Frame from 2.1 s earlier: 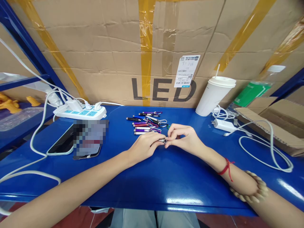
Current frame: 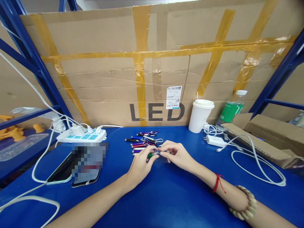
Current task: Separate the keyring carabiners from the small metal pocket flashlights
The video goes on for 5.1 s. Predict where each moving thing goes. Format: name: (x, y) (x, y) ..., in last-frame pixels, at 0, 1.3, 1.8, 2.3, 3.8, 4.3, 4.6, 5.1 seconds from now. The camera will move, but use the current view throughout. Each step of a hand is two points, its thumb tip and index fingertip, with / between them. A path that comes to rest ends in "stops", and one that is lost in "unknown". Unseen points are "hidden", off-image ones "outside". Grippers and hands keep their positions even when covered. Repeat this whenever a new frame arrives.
green metal pocket flashlight with keyring: (152, 154) (153, 155) (156, 157) (157, 159) (155, 157) (156, 155) (157, 154) (156, 158)
left hand: (157, 155)/(158, 151) (157, 155)/(159, 151) (158, 158)/(162, 160) (157, 160)/(163, 161) (158, 158)/(161, 157) (157, 156)/(162, 153) (156, 155)/(161, 154) (157, 160)/(159, 161)
right hand: (160, 154)/(159, 154) (160, 155)/(159, 155) (161, 159)/(162, 159) (159, 160)/(165, 163) (159, 159)/(165, 160) (158, 157)/(165, 156) (160, 155)/(159, 155) (160, 161)/(163, 162)

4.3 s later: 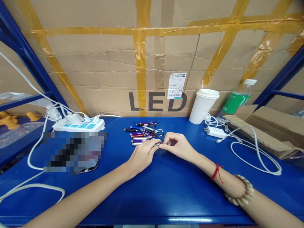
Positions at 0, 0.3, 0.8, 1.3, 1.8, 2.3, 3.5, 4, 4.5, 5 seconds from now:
left hand: (157, 145)/(162, 143) (156, 145)/(161, 143) (157, 150)/(159, 151) (157, 149)/(157, 152) (157, 148)/(158, 150) (157, 147)/(161, 145) (156, 148)/(160, 151) (157, 151)/(160, 153) (158, 150)/(158, 152) (158, 149)/(158, 151)
right hand: (158, 146)/(165, 146) (161, 145)/(159, 145) (160, 150)/(163, 151) (158, 149)/(166, 151) (159, 147)/(165, 150) (159, 147)/(166, 148) (161, 148)/(164, 150) (159, 152)/(169, 153) (159, 149)/(168, 151) (158, 147)/(168, 151)

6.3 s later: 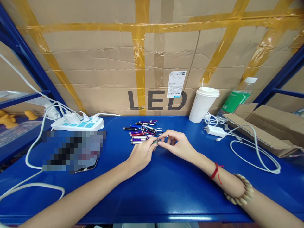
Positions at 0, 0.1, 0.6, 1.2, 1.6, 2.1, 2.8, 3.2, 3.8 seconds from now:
green metal pocket flashlight with keyring: (155, 142) (155, 141) (157, 148) (154, 149) (154, 147) (154, 144) (156, 143) (155, 142) (156, 146)
left hand: (155, 143)/(158, 146) (154, 143)/(157, 147) (157, 149)/(159, 151) (158, 150)/(157, 152) (158, 148)/(160, 147) (157, 146)/(160, 144) (156, 144)/(160, 143) (157, 144)/(160, 143) (156, 148)/(158, 153)
right hand: (158, 143)/(158, 140) (159, 143)/(159, 143) (160, 151)/(166, 150) (156, 150)/(165, 151) (157, 147)/(164, 148) (157, 143)/(162, 145) (160, 145)/(161, 145) (160, 144)/(160, 145) (160, 147)/(161, 150)

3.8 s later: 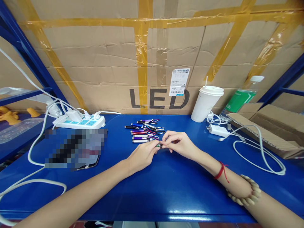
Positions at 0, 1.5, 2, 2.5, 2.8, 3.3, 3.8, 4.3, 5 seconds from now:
left hand: (158, 147)/(160, 152) (158, 145)/(162, 144) (158, 145)/(162, 144) (158, 144)/(162, 143) (158, 144)/(162, 141) (159, 144)/(163, 143) (158, 143)/(162, 141) (158, 144)/(162, 142) (158, 147)/(159, 149)
right hand: (162, 146)/(162, 149) (159, 147)/(165, 147) (160, 145)/(164, 146) (160, 145)/(163, 145) (161, 143)/(163, 144) (162, 147)/(163, 144) (161, 144)/(163, 141) (161, 144)/(164, 146) (160, 146)/(167, 149)

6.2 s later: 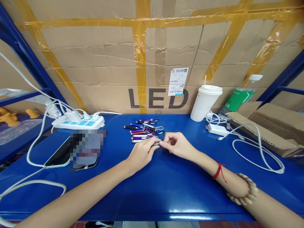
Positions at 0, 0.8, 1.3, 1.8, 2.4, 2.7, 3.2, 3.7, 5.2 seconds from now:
left hand: (158, 145)/(161, 143) (157, 145)/(161, 146) (157, 149)/(158, 151) (157, 146)/(158, 149) (159, 145)/(165, 141) (158, 144)/(162, 143) (158, 146)/(159, 151) (158, 148)/(157, 150) (157, 144)/(159, 141)
right hand: (158, 144)/(166, 147) (160, 147)/(164, 147) (159, 152)/(167, 151) (158, 147)/(168, 149) (158, 145)/(167, 146) (158, 144)/(165, 144) (161, 147)/(161, 146) (159, 150)/(165, 150) (159, 142)/(165, 145)

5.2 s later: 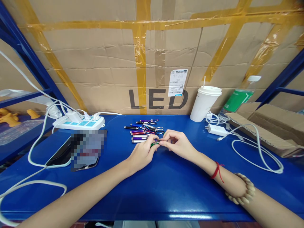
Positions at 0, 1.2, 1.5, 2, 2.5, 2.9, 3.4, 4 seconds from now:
left hand: (157, 144)/(159, 141) (159, 148)/(161, 146) (159, 148)/(162, 145) (157, 146)/(160, 145) (156, 144)/(158, 146) (157, 146)/(160, 149) (159, 150)/(158, 151) (159, 150)/(157, 150)
right hand: (159, 142)/(165, 145) (158, 147)/(167, 149) (157, 146)/(166, 149) (157, 143)/(164, 147) (161, 143)/(158, 141) (162, 147)/(160, 147) (162, 150)/(162, 152) (161, 149)/(164, 151)

